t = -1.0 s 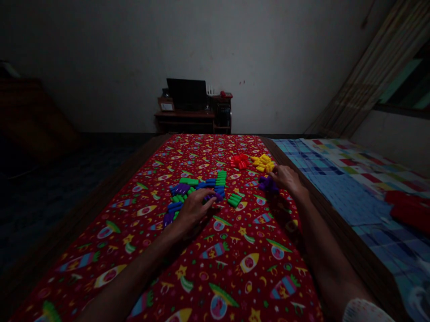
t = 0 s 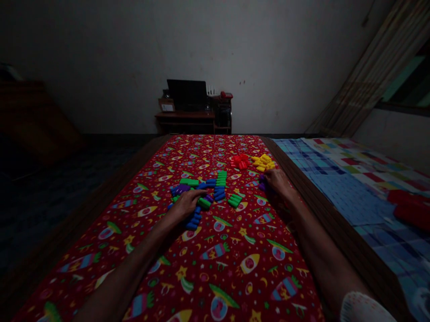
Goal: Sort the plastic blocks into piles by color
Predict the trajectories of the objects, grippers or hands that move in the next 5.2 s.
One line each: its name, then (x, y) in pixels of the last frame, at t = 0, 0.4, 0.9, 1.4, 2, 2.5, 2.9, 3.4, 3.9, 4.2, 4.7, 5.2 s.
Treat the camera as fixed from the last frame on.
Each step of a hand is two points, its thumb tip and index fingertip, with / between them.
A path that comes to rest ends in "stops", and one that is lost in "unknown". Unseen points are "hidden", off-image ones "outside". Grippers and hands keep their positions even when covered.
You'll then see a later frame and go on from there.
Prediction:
purple plastic block: (208, 198) (209, 194) (250, 171) (277, 175) hidden hidden hidden hidden hidden hidden hidden hidden
purple plastic block: (182, 189) (182, 189) (184, 189) (186, 190) (214, 195) (273, 177) hidden hidden hidden hidden hidden hidden
purple plastic block: (168, 219) (168, 219) (168, 219) (168, 219) (168, 219) (168, 219) (168, 219) (173, 213) (220, 192) (273, 183) hidden hidden
green two-tube block: (204, 203) (216, 216) stops
left hand: (202, 195)/(209, 194) (211, 199)/(211, 190) (203, 191)/(207, 182) (189, 192)/(190, 188) (220, 198)/(215, 191) (178, 186)/(180, 183) (176, 194)/(177, 189) (177, 220)/(171, 219) (207, 199)/(208, 198) (184, 192)/(189, 186) (168, 194)/(171, 186) (166, 193)/(170, 186)

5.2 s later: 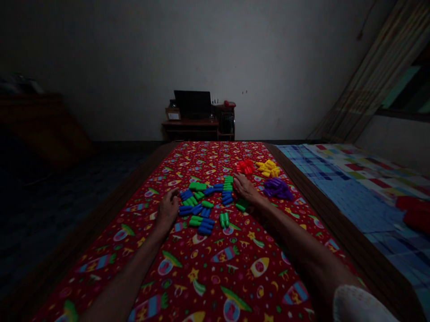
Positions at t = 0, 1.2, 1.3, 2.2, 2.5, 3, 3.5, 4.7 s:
green plastic block: (228, 180) (210, 200) (210, 199) (241, 183) stops
green plastic block: (228, 188) (228, 188) (228, 188) (228, 188) (217, 210) (241, 184) (242, 183) hidden
green plastic block: hidden (206, 217) (206, 217) (206, 217) (206, 217) (206, 217) (210, 202) hidden
left hand: (176, 197)/(179, 191) (199, 206)/(200, 207) (199, 206)/(200, 208) (198, 205)/(201, 208) (198, 205)/(201, 209) (198, 204)/(201, 207) (196, 204)/(201, 204) (210, 203)/(206, 183)
right hand: (233, 180)/(230, 179) (210, 208)/(206, 198) (210, 208)/(206, 199) (228, 198)/(226, 197) (221, 210)/(218, 205) (235, 186)/(234, 186) (215, 207)/(216, 209) (209, 204)/(201, 201)

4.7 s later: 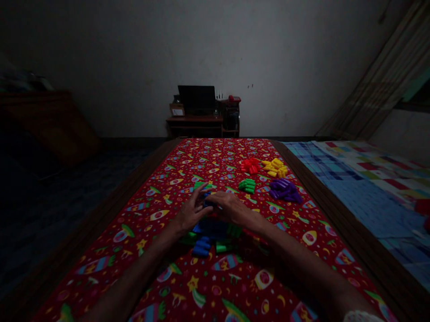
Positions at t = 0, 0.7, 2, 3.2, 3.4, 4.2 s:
green plastic block: (200, 186) (200, 186) (199, 188) (212, 183) (220, 186) (252, 180)
left hand: (211, 206)/(208, 184) (205, 207)/(204, 207) (198, 189)/(198, 185) (215, 183)/(212, 179) (221, 188)/(221, 182) (182, 217)/(188, 212)
right hand: (211, 207)/(203, 203) (251, 175)/(250, 182) (233, 187)/(226, 186) (243, 176)/(244, 182) (224, 184)/(220, 184) (249, 176)/(250, 181)

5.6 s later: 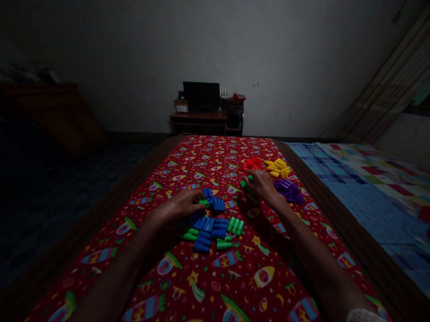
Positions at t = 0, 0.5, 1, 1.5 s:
green plastic block: (204, 203) (239, 185) (245, 184) hidden
left hand: (205, 207)/(205, 202) (210, 202)/(207, 202) (195, 219)/(201, 212) (202, 211)/(204, 204)
right hand: (242, 179)/(242, 175) (235, 186)/(234, 187) (243, 187)/(239, 188) (236, 231)/(228, 218)

